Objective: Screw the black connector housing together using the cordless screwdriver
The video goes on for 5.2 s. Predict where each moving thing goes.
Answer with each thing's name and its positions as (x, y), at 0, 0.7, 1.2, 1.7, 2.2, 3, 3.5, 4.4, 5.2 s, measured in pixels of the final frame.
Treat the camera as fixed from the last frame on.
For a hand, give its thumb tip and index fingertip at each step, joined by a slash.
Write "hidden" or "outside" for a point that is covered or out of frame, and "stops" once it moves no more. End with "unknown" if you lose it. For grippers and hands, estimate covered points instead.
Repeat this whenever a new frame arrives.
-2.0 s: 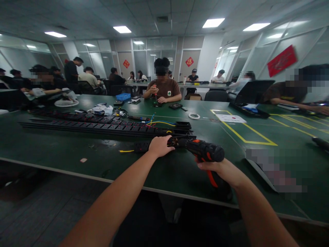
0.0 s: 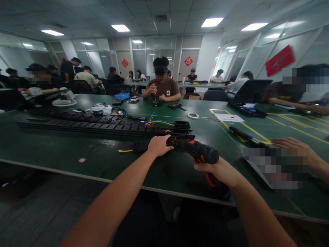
black and orange cordless screwdriver: (204, 157) (205, 159) (207, 158) (204, 157) (204, 157) (205, 156) (205, 157) (215, 161) (235, 155)
left hand: (174, 148)/(170, 136) (174, 147)/(170, 136) (174, 147)/(170, 137) (174, 148)/(171, 137) (173, 147)/(171, 137) (173, 147)/(171, 137) (173, 148)/(171, 137) (173, 149)/(170, 138) (170, 146)/(175, 147)
right hand: (195, 167)/(193, 160) (198, 171)/(195, 164) (199, 167)/(194, 159) (197, 168)/(193, 160) (197, 167)/(194, 161) (197, 166)/(194, 161) (196, 166)/(194, 161) (206, 172)/(208, 172) (225, 162)/(218, 152)

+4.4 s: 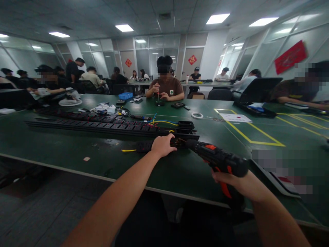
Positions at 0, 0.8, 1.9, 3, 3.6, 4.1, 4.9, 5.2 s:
black and orange cordless screwdriver: (222, 163) (245, 158) (225, 165) (225, 163) (225, 162) (226, 163) (210, 172) (203, 174)
left hand: (177, 149)/(174, 138) (175, 147)/(179, 148) (178, 144)/(178, 134) (125, 146)/(127, 147) (160, 143)/(159, 135) (182, 146)/(179, 134) (181, 150)/(180, 137) (181, 150)/(181, 138)
right hand: (213, 175)/(214, 175) (233, 165)/(225, 154) (218, 178)/(217, 174) (219, 175)/(212, 166) (219, 176)/(215, 170) (219, 175)/(220, 175) (212, 184)/(211, 183) (211, 184)/(206, 182)

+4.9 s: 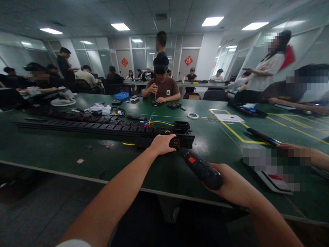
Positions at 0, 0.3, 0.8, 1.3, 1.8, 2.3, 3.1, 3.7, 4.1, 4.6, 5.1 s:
black and orange cordless screwdriver: (204, 172) (197, 174) (200, 161) (203, 162) (204, 159) stops
left hand: (176, 150)/(176, 137) (176, 150)/(176, 138) (176, 148)/(175, 136) (177, 148)/(178, 135) (176, 148)/(177, 134) (176, 149)/(177, 135) (175, 148)/(177, 136) (175, 148)/(177, 136) (174, 140)/(176, 136) stops
right hand: (206, 183)/(205, 182) (205, 184)/(200, 182) (198, 172)/(203, 172) (203, 174)/(205, 173) (200, 171)/(196, 165) (196, 168)/(197, 166) (199, 171)/(198, 167) (199, 170)/(196, 163) (200, 171)/(198, 166) (200, 171)/(199, 167) (201, 171)/(200, 168)

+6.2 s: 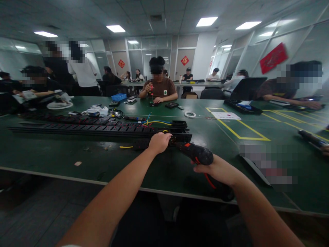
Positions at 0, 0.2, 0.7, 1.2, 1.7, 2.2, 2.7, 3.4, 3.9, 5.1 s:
black and orange cordless screwdriver: (202, 157) (202, 157) (206, 154) (205, 154) (205, 154) (207, 153) (208, 152) (207, 151) (203, 154) (192, 175)

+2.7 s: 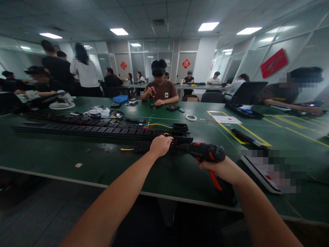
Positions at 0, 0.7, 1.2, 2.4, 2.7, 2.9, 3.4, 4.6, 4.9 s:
black and orange cordless screwdriver: (210, 157) (208, 156) (205, 159) (193, 180) (192, 180) (189, 179) (188, 181) stops
right hand: (200, 166)/(196, 161) (196, 163)/(197, 159) (197, 169)/(200, 170) (204, 185)/(196, 178) (203, 185)/(196, 178) (201, 183)/(194, 177) (199, 185)/(195, 178) stops

